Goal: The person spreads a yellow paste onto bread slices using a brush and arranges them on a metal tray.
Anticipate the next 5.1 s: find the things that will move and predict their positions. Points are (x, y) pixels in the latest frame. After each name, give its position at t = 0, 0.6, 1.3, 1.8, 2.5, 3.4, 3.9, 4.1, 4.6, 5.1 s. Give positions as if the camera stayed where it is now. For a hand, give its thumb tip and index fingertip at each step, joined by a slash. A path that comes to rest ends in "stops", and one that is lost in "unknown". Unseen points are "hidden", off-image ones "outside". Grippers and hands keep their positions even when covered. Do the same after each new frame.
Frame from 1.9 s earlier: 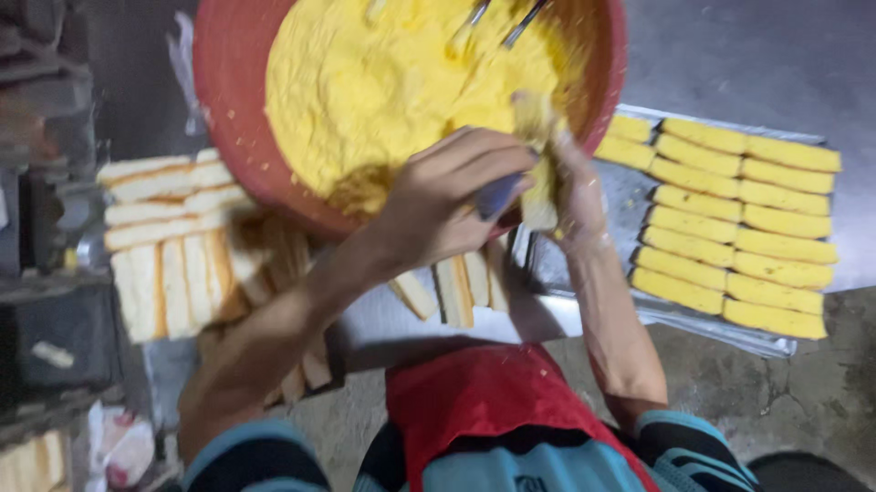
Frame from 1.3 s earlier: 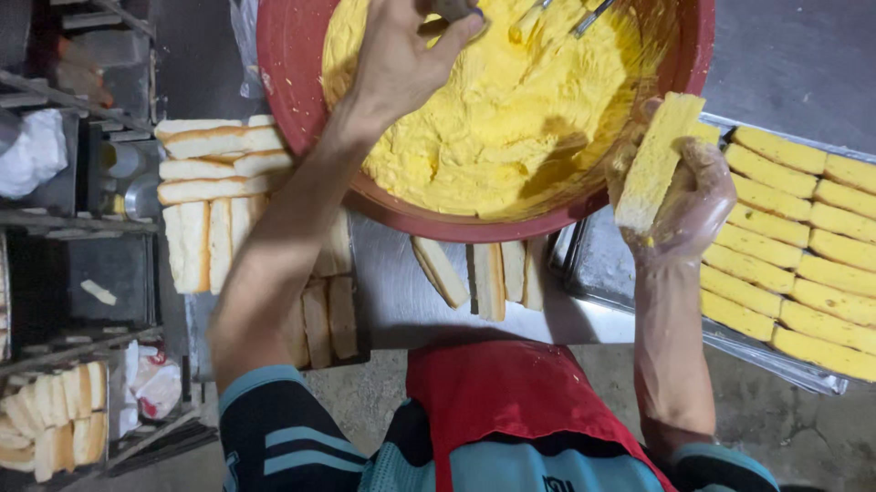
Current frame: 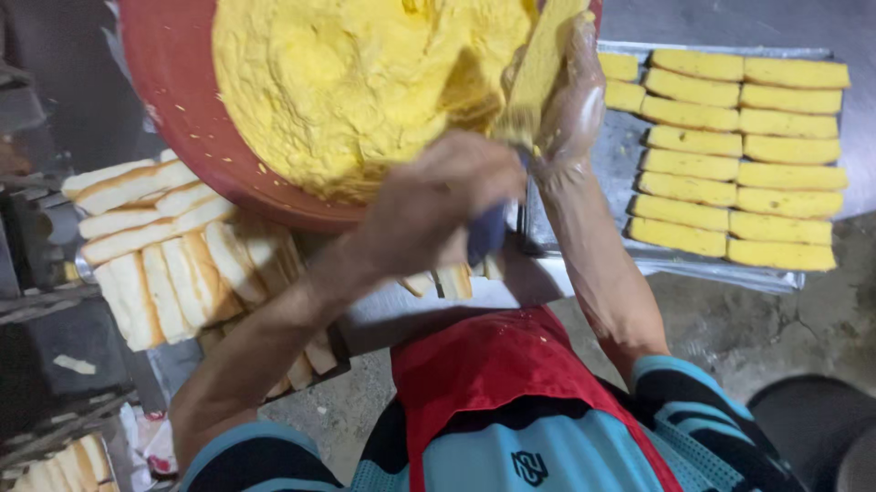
blue-handled brush: (493, 216) (404, 53) (361, 39) (335, 31) (371, 27) (468, 37) (445, 5) (518, 160) (560, 252) (531, 248)
long bread slice: (543, 68) (452, 134) (437, 155) (539, 137) (491, 118) (507, 102) (509, 116) (539, 91) (560, 82) (604, 106)
left hand: (507, 195)/(513, 172) (435, 94)/(435, 95) unknown
right hand: (583, 26)/(543, 24) (532, 67)/(498, 80) (509, 98)/(467, 80) (609, 112)/(578, 88) (559, 70)/(523, 36) (562, 48)/(504, 32) (557, 71)/(506, 61) (587, 45)/(516, 45) (613, 35)/(560, 11) (628, 68)/(576, 55)

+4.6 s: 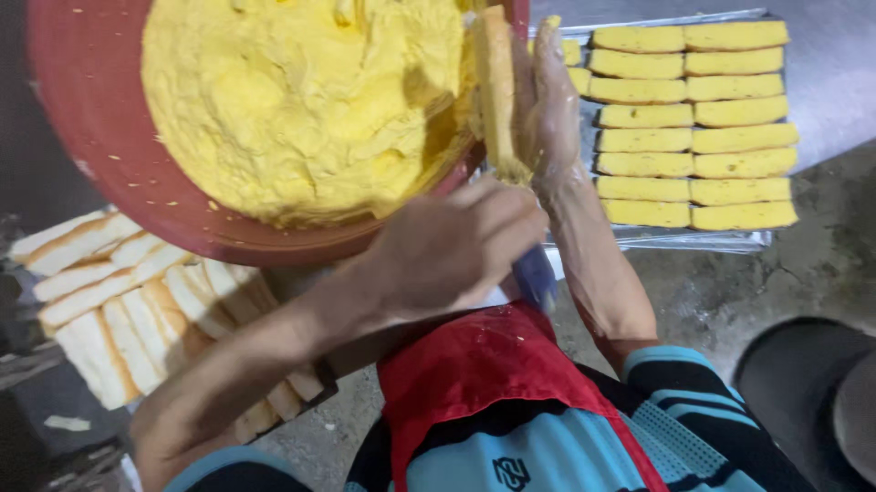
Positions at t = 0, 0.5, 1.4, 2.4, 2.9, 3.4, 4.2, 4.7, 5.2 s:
blue-handled brush: (528, 253) (497, 253) (291, 227) (249, 223) (279, 131) (299, 66) hidden hidden hidden
long bread slice: (497, 90) (540, 108) (550, 104) (503, 136) stops
long bread slice: (469, 250) (469, 250) (469, 250) (470, 247) (559, 220) (612, 149) (453, 117) (491, 126) (483, 121)
left hand: (529, 212)/(531, 201) (527, 231)/(525, 210) (323, 208)/(316, 201) (288, 212)/(273, 206) unknown
right hand: (560, 33)/(510, 15) (582, 63)/(531, 56) (548, 126)/(537, 75) (472, 274)/(468, 201) (596, 235)/(563, 178) (661, 135)/(620, 110) (497, 71)/(454, 73) (539, 84)/(495, 77) (534, 76)/(488, 66)

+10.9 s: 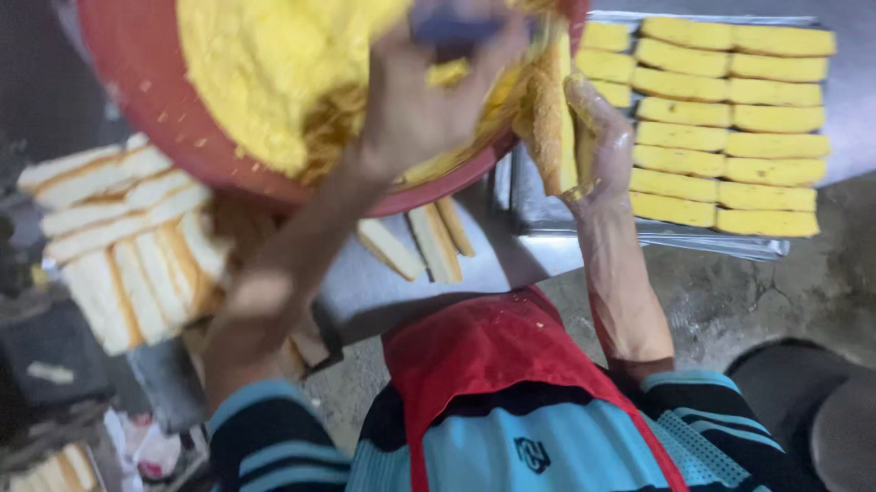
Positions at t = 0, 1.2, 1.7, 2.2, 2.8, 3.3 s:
blue-handled brush: (472, 27) (224, 164) (262, 112) (299, 63) (421, 29) (404, 51)
long bread slice: (553, 109) (540, 137) stops
long bread slice: (456, 227) (448, 228) (531, 233) (572, 154) (437, 124) (462, 122)
left hand: (510, 49)/(508, 37) (246, 152)/(240, 142) unknown
right hand: (584, 81)/(550, 62) (479, 226)/(473, 194) (563, 239)/(535, 191) (630, 125)/(592, 105) (506, 63)/(462, 60) (519, 72)/(483, 65)

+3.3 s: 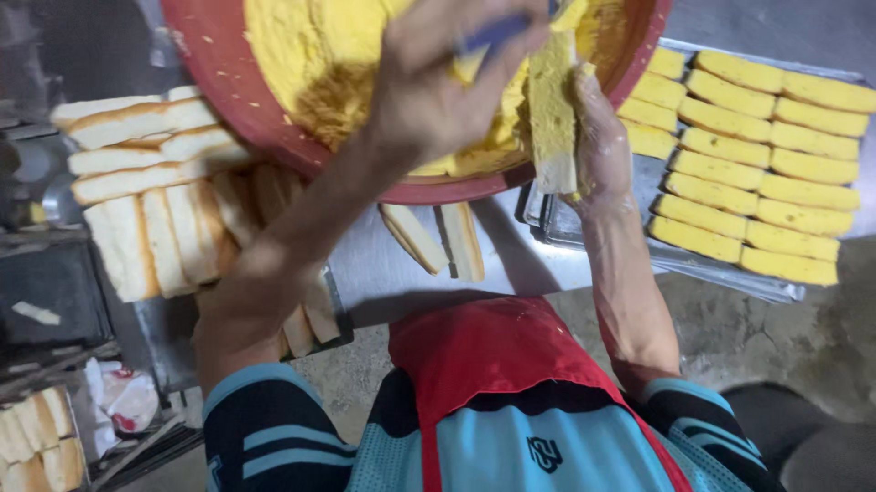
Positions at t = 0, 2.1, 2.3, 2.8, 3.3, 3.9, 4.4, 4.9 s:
blue-handled brush: (504, 30) outside (455, 11) (541, 131) (556, 232) (506, 211) (449, 94) outside
long bread slice: (553, 112) (626, 107) (564, 107) (589, 101) (595, 75) (582, 91) (546, 131) (597, 109)
left hand: (542, 35)/(551, 9) outside outside (542, 134)/(556, 107) (567, 190)/(598, 186) (532, 230)/(536, 205) unknown
right hand: (590, 74)/(551, 60) (664, 87)/(628, 56) (612, 79)/(564, 61) (619, 64)/(569, 46) (644, 30)/(592, 26) (634, 48)/(577, 27) (591, 90)/(542, 72) (666, 77)/(588, 55)

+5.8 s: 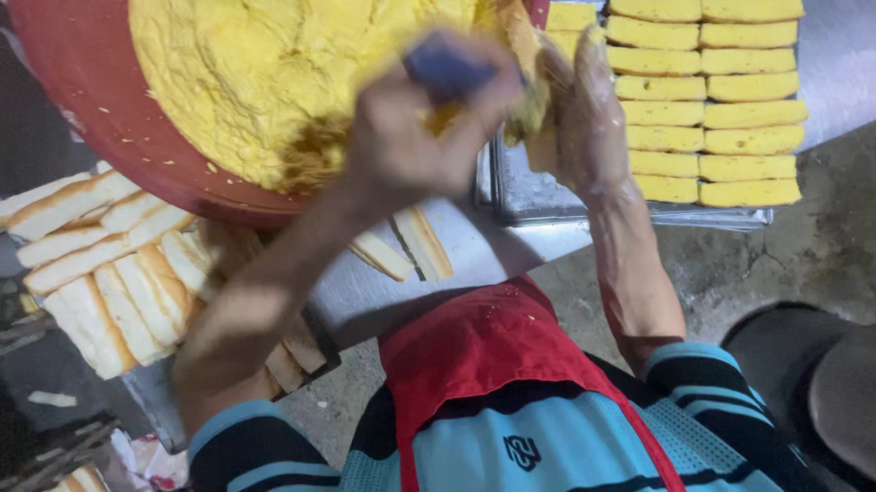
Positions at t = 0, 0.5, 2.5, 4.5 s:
blue-handled brush: (465, 75) (321, 69) (244, 71) (309, 67)
long bread slice: (520, 61) (547, 145) hidden (577, 155)
long bread slice: (423, 242) (423, 242) (519, 135) (476, 77)
left hand: (502, 105)/(498, 86) (370, 68)/(359, 58) (219, 67)/(227, 52) (249, 60)/(249, 39)
right hand: (601, 47)/(514, 45) (567, 163)/(537, 128) (556, 96)/(512, 91) (524, 40)/(472, 42)

